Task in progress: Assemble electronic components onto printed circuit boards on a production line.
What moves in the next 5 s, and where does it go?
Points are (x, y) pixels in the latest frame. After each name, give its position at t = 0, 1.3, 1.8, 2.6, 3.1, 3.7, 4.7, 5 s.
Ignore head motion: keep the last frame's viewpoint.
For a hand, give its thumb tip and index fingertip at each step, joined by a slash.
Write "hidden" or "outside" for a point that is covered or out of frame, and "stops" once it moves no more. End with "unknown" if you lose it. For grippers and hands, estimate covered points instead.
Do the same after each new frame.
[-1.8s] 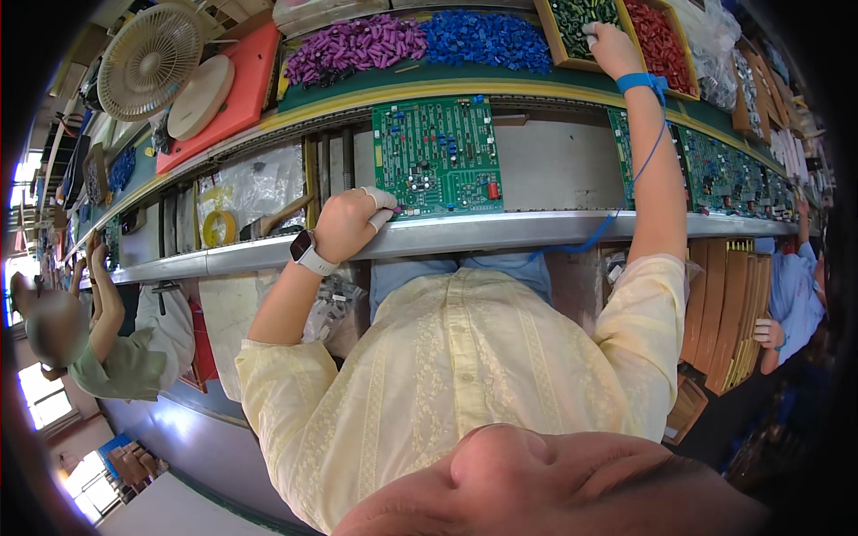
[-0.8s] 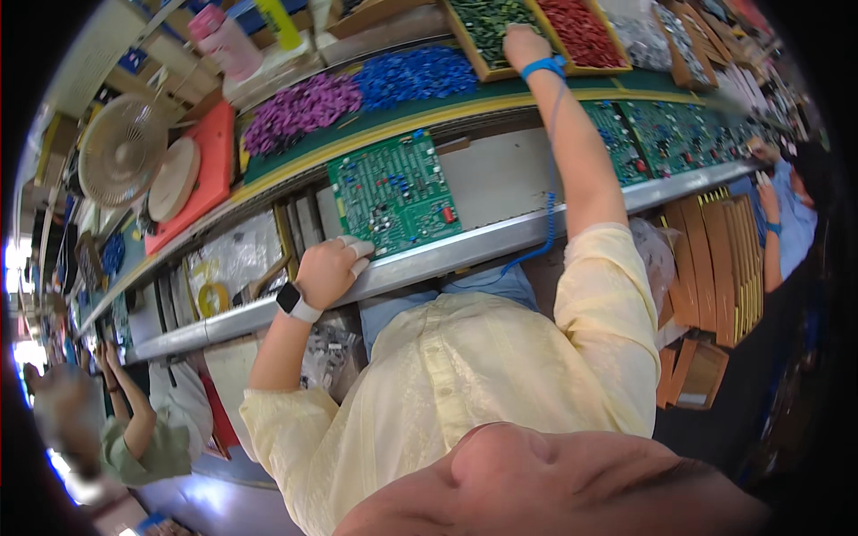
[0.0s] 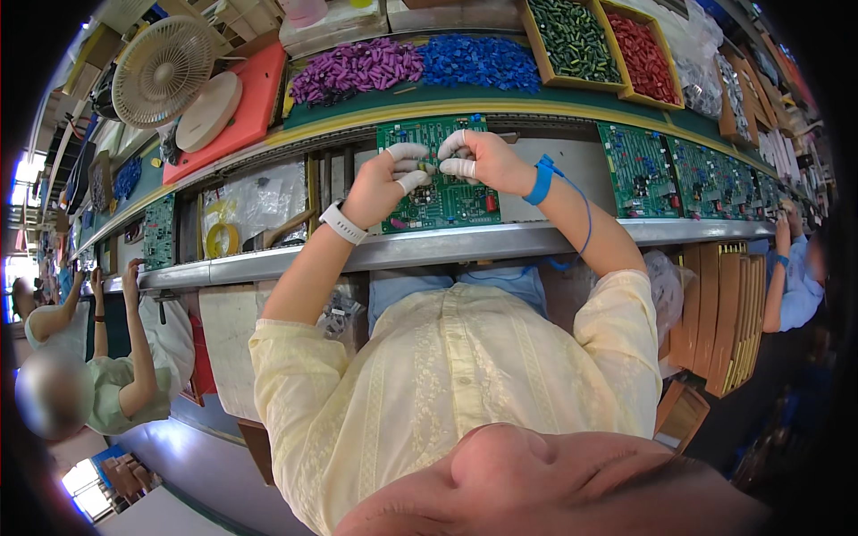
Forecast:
small black and silver component: hidden hidden hidden hidden hidden hidden (377, 199) (412, 210)
left hand: (425, 178)/(424, 153) (422, 191)/(426, 182) (373, 187)/(377, 168) (294, 243)/(291, 227) (284, 323)/(281, 322) (299, 312)/(295, 304) (366, 208)/(370, 191) (400, 211)/(412, 200)
right hand: (444, 168)/(440, 161) (447, 176)/(441, 171) (431, 178)/(428, 177) (576, 176)/(577, 154) (632, 287)/(641, 273) (664, 299)/(676, 283) (670, 318)/(676, 312) (671, 265)/(665, 263)

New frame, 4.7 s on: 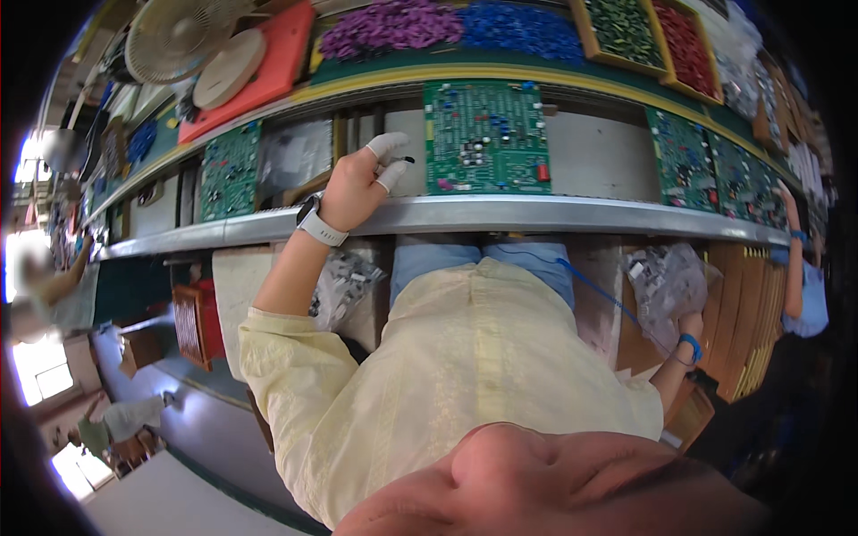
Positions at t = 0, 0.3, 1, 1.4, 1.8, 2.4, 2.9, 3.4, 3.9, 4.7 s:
green circuit board: (487, 137) (487, 137) (487, 137) (487, 137) (487, 137) (487, 137) (487, 137) (496, 131) (557, 134) (626, 135)
green circuit board: (231, 172) (231, 172) (231, 172) (231, 172) (231, 172) (231, 172) (231, 172) (239, 169) (265, 166) (368, 150)
small black and silver component: (409, 159) (445, 173) (443, 179) (443, 181) (445, 182) hidden hidden hidden hidden hidden
rectangular metal-framed component: hidden hidden (567, 168) (533, 158) (527, 155) (540, 158) (535, 156) hidden hidden hidden
left hand: (397, 168)/(402, 150) (433, 173)/(446, 164) (433, 181)/(443, 169) (434, 181)/(446, 172) (435, 182)/(447, 173) (439, 182)/(454, 175) (444, 182)/(458, 173) (241, 165)/(228, 153) (212, 190)/(204, 187) (316, 143)/(303, 126)
right hand: (687, 315)/(693, 310) (698, 261)/(692, 257) (575, 178)/(570, 139) (540, 174)/(531, 147) (536, 174)/(525, 146) (546, 171)/(537, 145) (542, 168)/(530, 144) (461, 214)/(439, 187) (491, 208)/(487, 176) (565, 187)/(563, 168)

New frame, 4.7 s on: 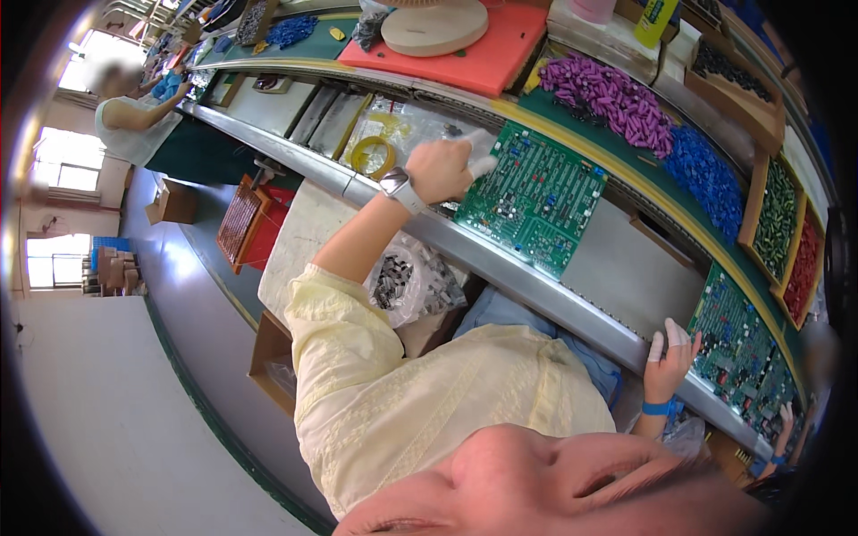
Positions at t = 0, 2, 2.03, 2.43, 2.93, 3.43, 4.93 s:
left hand: (493, 162)/(485, 133) (508, 122)/(502, 119) (507, 121)/(502, 118) (500, 109)/(497, 105) (495, 106)/(492, 96) (470, 88)/(470, 81) (532, 123)/(530, 111)
right hand: (661, 335)/(669, 320) (664, 333)/(669, 323) (664, 333)/(669, 322) (664, 328)/(670, 319) (664, 329)/(670, 320) (581, 308)/(591, 291) (658, 335)/(673, 330)

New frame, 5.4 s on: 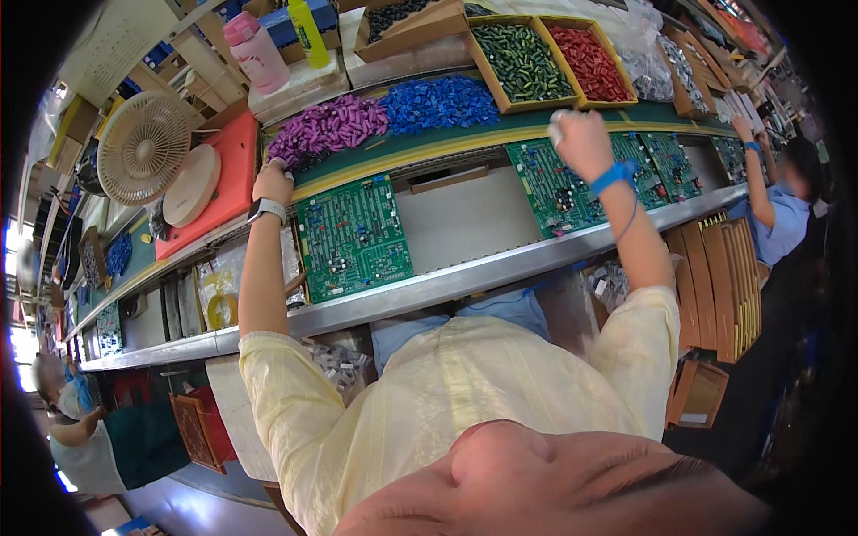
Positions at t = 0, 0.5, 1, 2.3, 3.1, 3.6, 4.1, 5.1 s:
small black capacitor: (287, 166) (336, 247) (336, 247) hidden hidden hidden hidden hidden
red capacitor: hidden hidden (599, 76) (431, 248) stops
small blue capacitor: hidden hidden hidden hidden hidden (423, 123) (383, 155) (379, 206)
small blue capacitor: hidden hidden hidden hidden hidden (444, 127) (405, 169) (391, 210)
left hand: (287, 171)/(283, 166) (332, 251)/(333, 238) (338, 249)/(340, 241) (358, 214)/(355, 201) (390, 183)/(392, 175) (424, 135)/(421, 131) (380, 158)/(382, 149) (377, 210)/(377, 203)
right hand: (554, 129)/(559, 126) (595, 92)/(600, 87) (599, 81)/(600, 76) (441, 251)/(438, 243) (440, 202)/(434, 191) (446, 132)/(443, 128) (410, 174)/(409, 169) (401, 204)/(394, 201)

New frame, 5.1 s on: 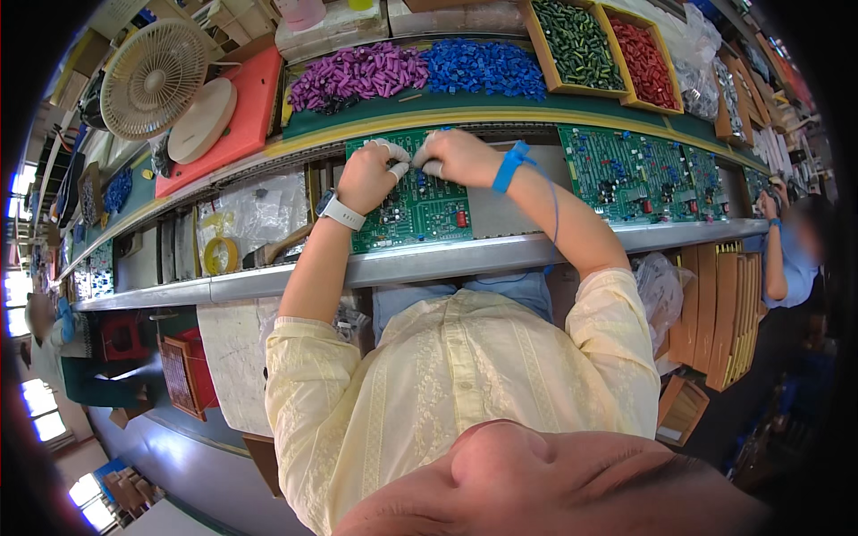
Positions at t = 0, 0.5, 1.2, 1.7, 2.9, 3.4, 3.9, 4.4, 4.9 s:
small blue capacitor: hidden (470, 85) (426, 124) (413, 161) hidden hidden hidden hidden hidden
left hand: (403, 167)/(404, 159) (410, 170)/(409, 168) (412, 176)/(411, 170) (376, 135)/(373, 128) (165, 316)/(164, 288) (188, 286)/(188, 265) (360, 174)/(404, 161) (441, 165)/(458, 147) (320, 124)/(325, 110)
right hand: (430, 164)/(423, 160) (468, 91)/(471, 81) (430, 132)/(427, 127) (422, 163)/(414, 159) (439, 151)/(430, 144) (445, 177)/(434, 168) (402, 238)/(388, 213) (591, 185)/(595, 177) (569, 159)/(570, 148)

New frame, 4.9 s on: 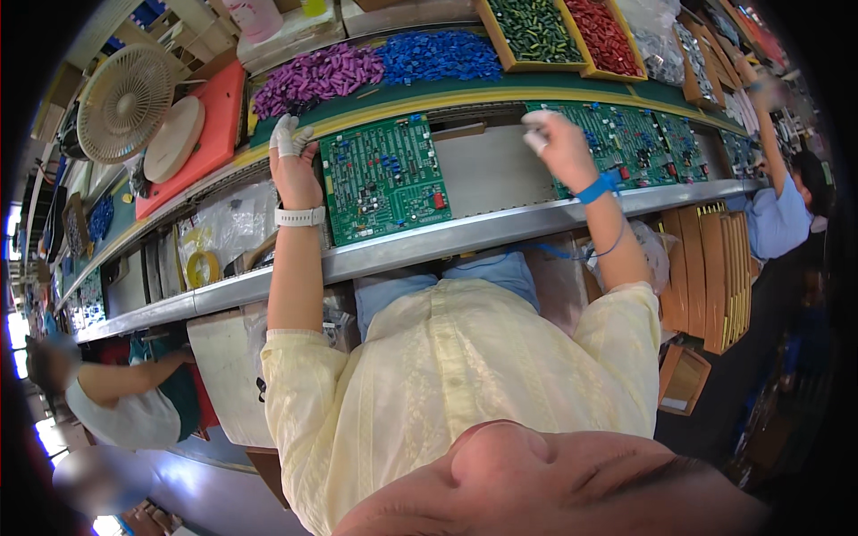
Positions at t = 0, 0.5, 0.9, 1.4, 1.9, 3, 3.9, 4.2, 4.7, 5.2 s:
dark green capacitor: hidden hidden hidden (539, 42) (545, 35) (390, 159) (384, 175) (381, 182) (544, 48) hidden
small dark capacitor: hidden hidden (329, 98) (311, 115) (321, 119) (361, 169) (374, 187) (374, 187) (384, 191) hidden
left hand: (281, 128)/(287, 115) (301, 125)/(302, 113) (338, 96)/(336, 87) (314, 113)/(313, 107) (326, 117)/(325, 110) (360, 174)/(359, 163) (370, 194)/(369, 182) (370, 195)/(370, 184) (377, 198)/(381, 187) (321, 195)/(320, 181)
right hand: (530, 135)/(530, 124) (423, 153)/(416, 142) (480, 75)/(476, 69) (535, 45)/(542, 34) (542, 34)/(543, 28) (394, 165)/(389, 157) (394, 179)/(389, 176) (393, 182)/(388, 176) (547, 55)/(544, 43) (592, 59)/(593, 53)

